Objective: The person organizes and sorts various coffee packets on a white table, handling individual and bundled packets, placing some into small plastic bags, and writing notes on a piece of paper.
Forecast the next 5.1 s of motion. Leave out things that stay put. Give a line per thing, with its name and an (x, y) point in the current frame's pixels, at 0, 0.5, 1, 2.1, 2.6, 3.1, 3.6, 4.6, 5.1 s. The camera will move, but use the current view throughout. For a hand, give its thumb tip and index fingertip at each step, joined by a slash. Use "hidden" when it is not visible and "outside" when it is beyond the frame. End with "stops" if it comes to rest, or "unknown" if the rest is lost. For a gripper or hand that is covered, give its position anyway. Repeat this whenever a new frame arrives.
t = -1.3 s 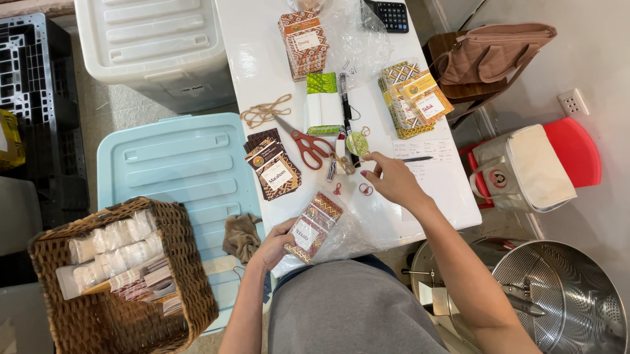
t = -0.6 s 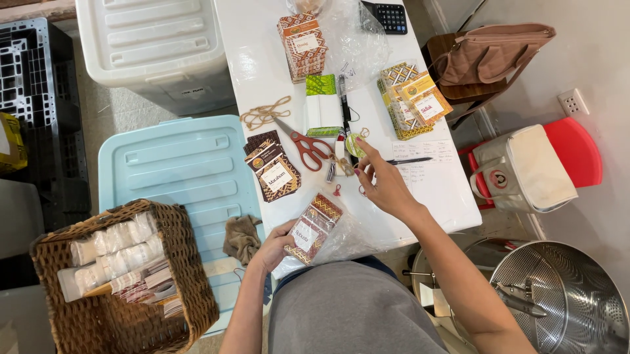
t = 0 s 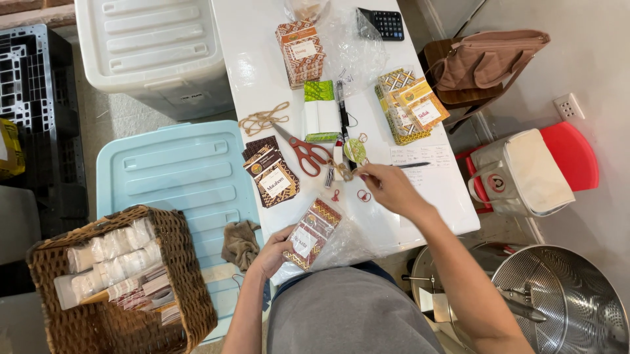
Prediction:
brown Robusta packets in clear plastic bag: (314, 234) (314, 234) (313, 234) (313, 233) (311, 233) (312, 234) (311, 232) (317, 224) (217, 199)
left hand: (295, 252)/(307, 225) (295, 255)/(306, 226) (295, 253)/(306, 225) (294, 254)/(305, 225) (294, 253)/(304, 225) (293, 251)/(304, 226) (294, 252)/(304, 224) (300, 243)/(308, 217) (239, 223)/(216, 207)
right hand: (364, 177)/(353, 175) (375, 223)/(355, 225) (415, 129)/(397, 100) (362, 191)/(346, 185) (354, 267)/(324, 275) (351, 249)/(329, 257) (347, 220)/(332, 220) (348, 205)/(334, 199) (278, 190)/(261, 192)

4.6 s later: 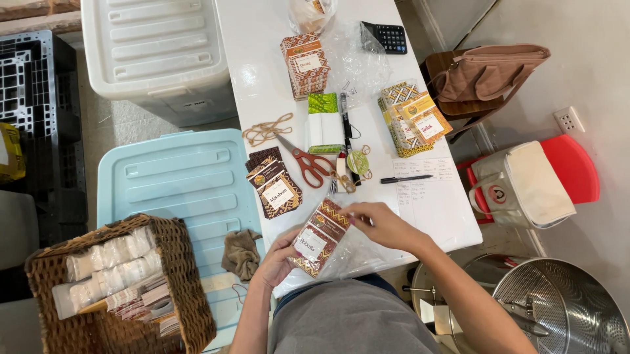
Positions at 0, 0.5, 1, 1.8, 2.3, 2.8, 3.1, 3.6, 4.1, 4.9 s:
brown Robusta packets in clear plastic bag: (320, 237) (220, 210) (186, 280) (231, 321) (227, 329) (239, 318) stops
left hand: (302, 255)/(310, 229) (241, 235)/(219, 219) (215, 281)/(181, 291) (265, 322)/(233, 330) (260, 329)/(230, 340) (272, 319)/(239, 328) (268, 318)/(237, 325) (270, 317)/(238, 324) (269, 319)/(238, 326) (265, 323)/(238, 323)
right hand: (351, 219)/(337, 213) (283, 204)/(266, 207) (235, 253)/(228, 270) (209, 291)/(186, 317) (284, 293)/(290, 312) (248, 273)/(228, 285) (253, 274)/(235, 287) (257, 295)/(250, 312) (254, 297)/(246, 317) (153, 157)/(98, 147)

